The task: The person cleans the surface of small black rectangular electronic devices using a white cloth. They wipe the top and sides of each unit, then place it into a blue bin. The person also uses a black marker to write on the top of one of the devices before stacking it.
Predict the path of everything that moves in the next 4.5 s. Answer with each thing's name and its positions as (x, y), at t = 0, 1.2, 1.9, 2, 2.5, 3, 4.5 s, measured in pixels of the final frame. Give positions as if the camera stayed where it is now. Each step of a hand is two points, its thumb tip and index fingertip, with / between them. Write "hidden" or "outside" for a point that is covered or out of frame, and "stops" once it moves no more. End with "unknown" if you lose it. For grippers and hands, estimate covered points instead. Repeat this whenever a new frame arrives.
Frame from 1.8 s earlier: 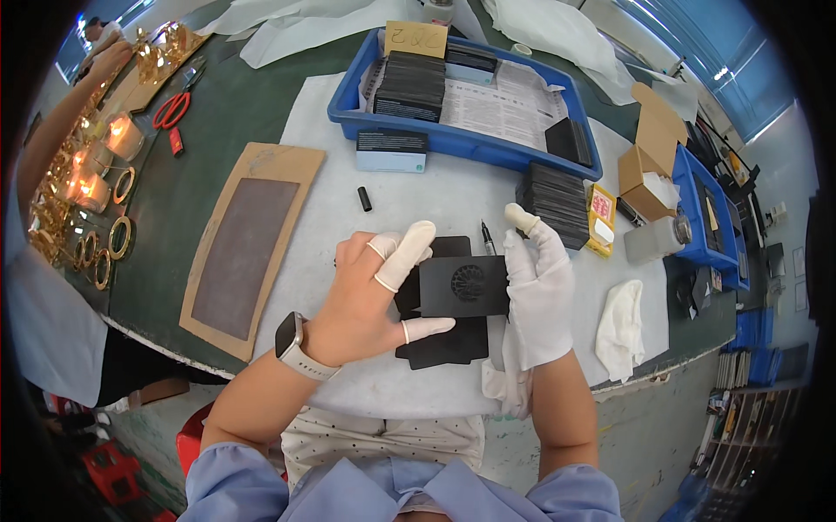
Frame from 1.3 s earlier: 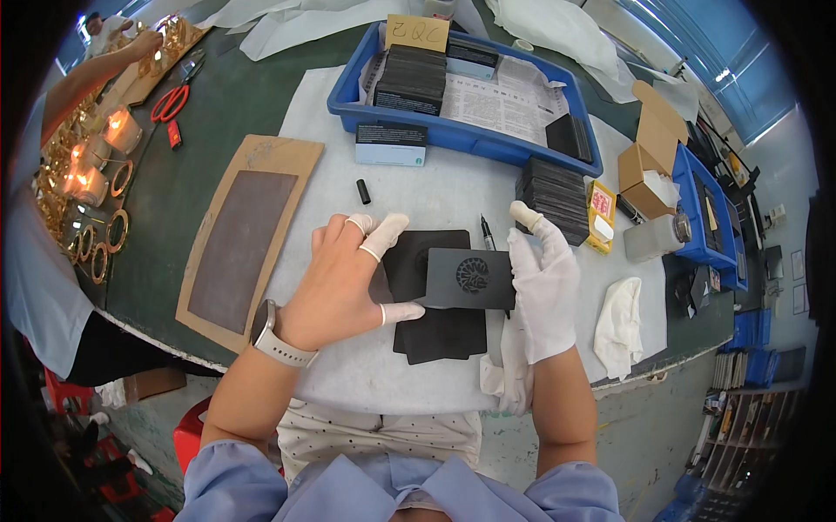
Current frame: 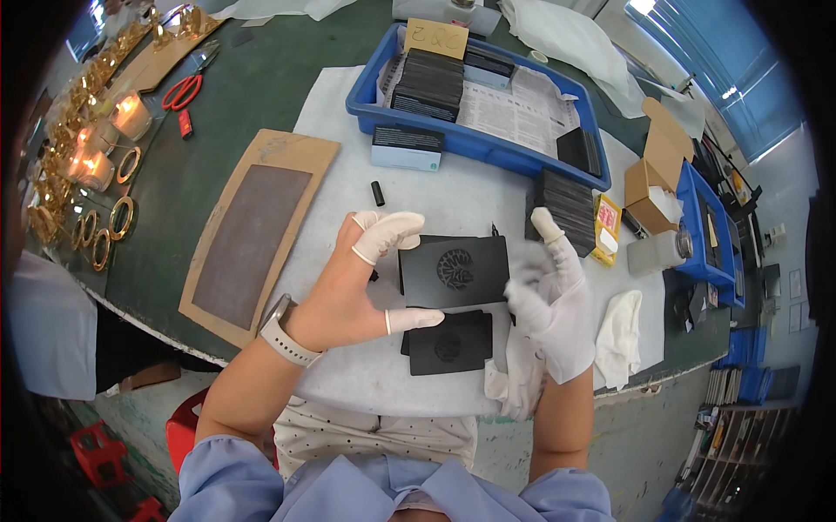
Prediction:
black card with round emblem: (453, 271) (452, 282) (452, 279) (446, 268) (452, 352) stops
black card with round emblem: hidden (455, 280) (464, 278) (507, 268) (510, 248) (456, 276) (466, 327)
left hand: (430, 319)/(423, 222) (430, 326)/(425, 256) (427, 326)/(420, 249) (422, 320)/(414, 245) (418, 377)/(439, 298) (431, 320)/(421, 240) (461, 376)/(457, 270)
right hand: (497, 296)/(532, 218) (463, 330)/(515, 211) (471, 325)/(530, 208) (483, 313)/(547, 204) (510, 299)/(572, 204) (479, 323)/(528, 208) (494, 254)/(510, 219)

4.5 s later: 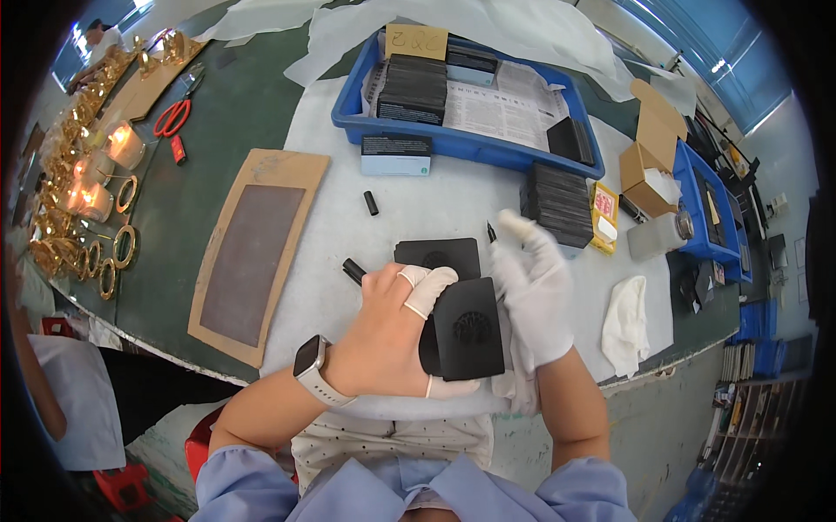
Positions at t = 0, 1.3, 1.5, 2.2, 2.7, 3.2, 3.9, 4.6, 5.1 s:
black card with round emblem: (468, 329) (450, 289) (453, 297) (466, 318) (439, 284) (429, 278) (440, 295) (448, 298) (439, 290)
left hand: (467, 377)/(454, 273) (460, 334)/(433, 263) (452, 338)/(436, 275) (457, 353)/(448, 273) (465, 334)/(404, 224) (452, 325)/(393, 223) (462, 341)/(414, 236) (467, 348)/(423, 241) (461, 342)/(413, 232)
right hand: (491, 254)/(506, 217) (499, 257)/(506, 220) (527, 236)/(526, 212) (492, 271)/(489, 234) (481, 282)/(481, 244) (483, 299)/(473, 257) (476, 296)/(469, 249) (477, 297)/(465, 242) (485, 315)/(461, 241)

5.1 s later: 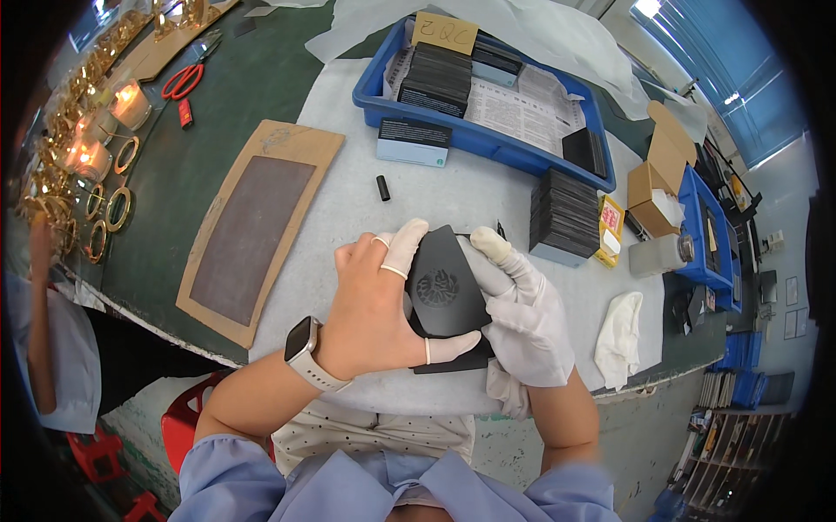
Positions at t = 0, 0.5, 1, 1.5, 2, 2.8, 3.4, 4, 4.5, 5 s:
black card with round emblem: (445, 283) (445, 287) (453, 295) (447, 287) (438, 279) (432, 271) (450, 298) (442, 282) (445, 291) (454, 301)
left hand: (461, 338)/(426, 222) (466, 346)/(426, 227) (466, 347)/(434, 231) (462, 342)/(428, 222) (462, 341)/(420, 222) (447, 320)/(406, 207) (465, 343)/(436, 237) (454, 335)/(424, 223) (459, 342)/(432, 230) (468, 349)/(445, 239)
right hand: (492, 313)/(472, 236) (489, 315)/(474, 233) (482, 291)/(477, 231) (487, 307)/(478, 230) (483, 337)/(472, 236) (482, 297)/(480, 253) (477, 292)/(475, 241) (486, 314)/(470, 239) (476, 298)/(469, 239) (479, 288)/(473, 236)

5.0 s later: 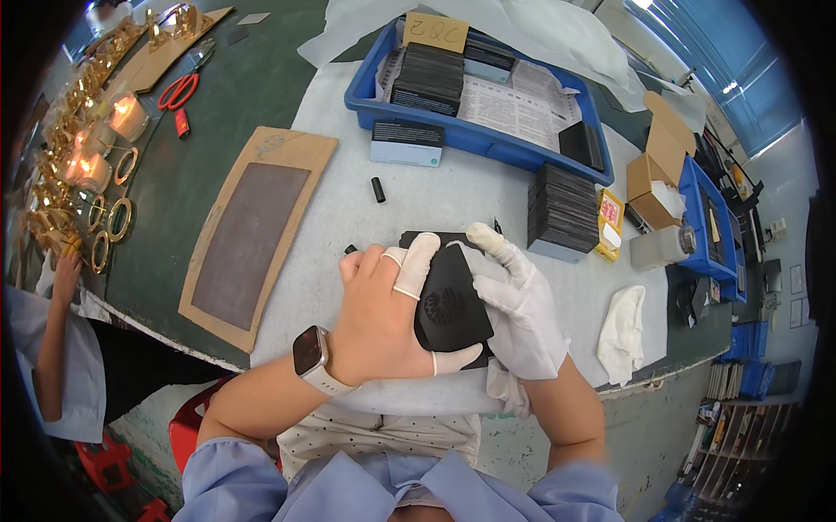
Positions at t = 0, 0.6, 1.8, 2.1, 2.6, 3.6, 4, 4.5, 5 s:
black card with round emblem: (451, 300) (439, 289) (443, 294) (438, 288) (450, 308) (439, 292) (439, 291) (429, 281) (440, 294)
left hand: (467, 348)/(439, 239) (454, 340)/(423, 225) (459, 348)/(430, 229) (452, 344)/(423, 225) (463, 357)/(445, 245) (454, 343)/(427, 227) (454, 340)/(426, 225) (443, 335)/(416, 219) (461, 342)/(428, 230)
right hand: (476, 286)/(469, 235) (480, 310)/(464, 236) (479, 313)/(462, 234) (480, 322)/(465, 236) (474, 294)/(464, 234) (472, 295)/(463, 252) (471, 294)/(464, 255) (475, 314)/(457, 252) (478, 294)/(466, 244)

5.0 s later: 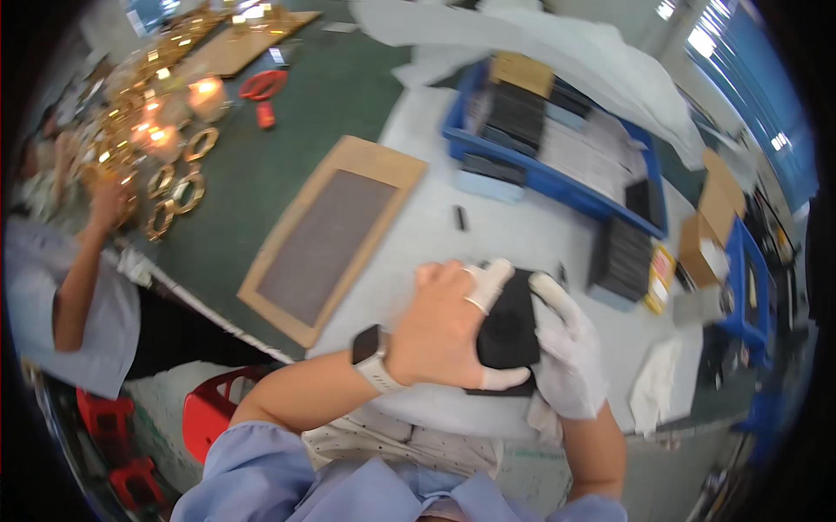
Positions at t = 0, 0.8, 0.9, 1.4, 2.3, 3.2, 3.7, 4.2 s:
left hand: (518, 371)/(510, 264) (527, 365)/(513, 260) (528, 369)/(518, 266) (528, 355)/(507, 249) (525, 363)/(511, 255) (529, 358)/(509, 252) (530, 369)/(519, 265) (523, 360)/(508, 248)
right hand: (543, 329)/(537, 282) (551, 341)/(554, 273) (550, 330)/(552, 272) (550, 341)/(551, 279) stops

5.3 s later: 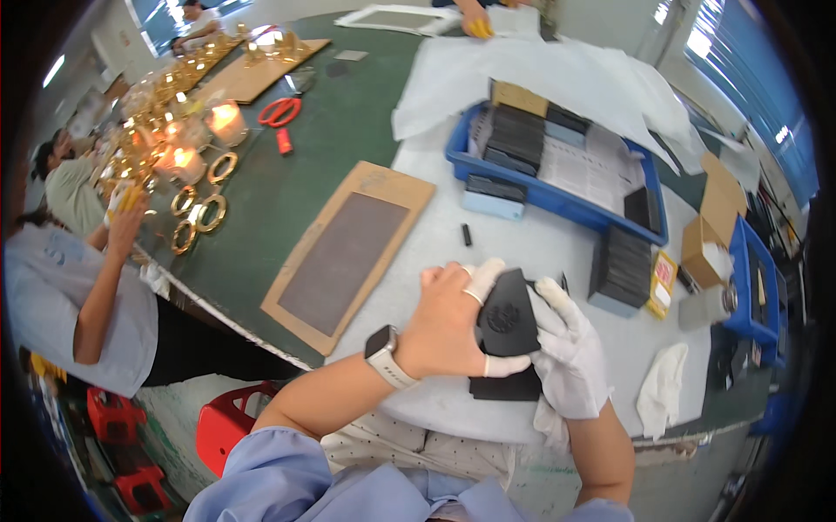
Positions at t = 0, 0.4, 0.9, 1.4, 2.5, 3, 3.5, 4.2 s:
right hand: (540, 338)/(539, 285) (538, 344)/(533, 283) (532, 336)/(529, 285) (534, 338)/(530, 285) (532, 335)/(529, 307) stops

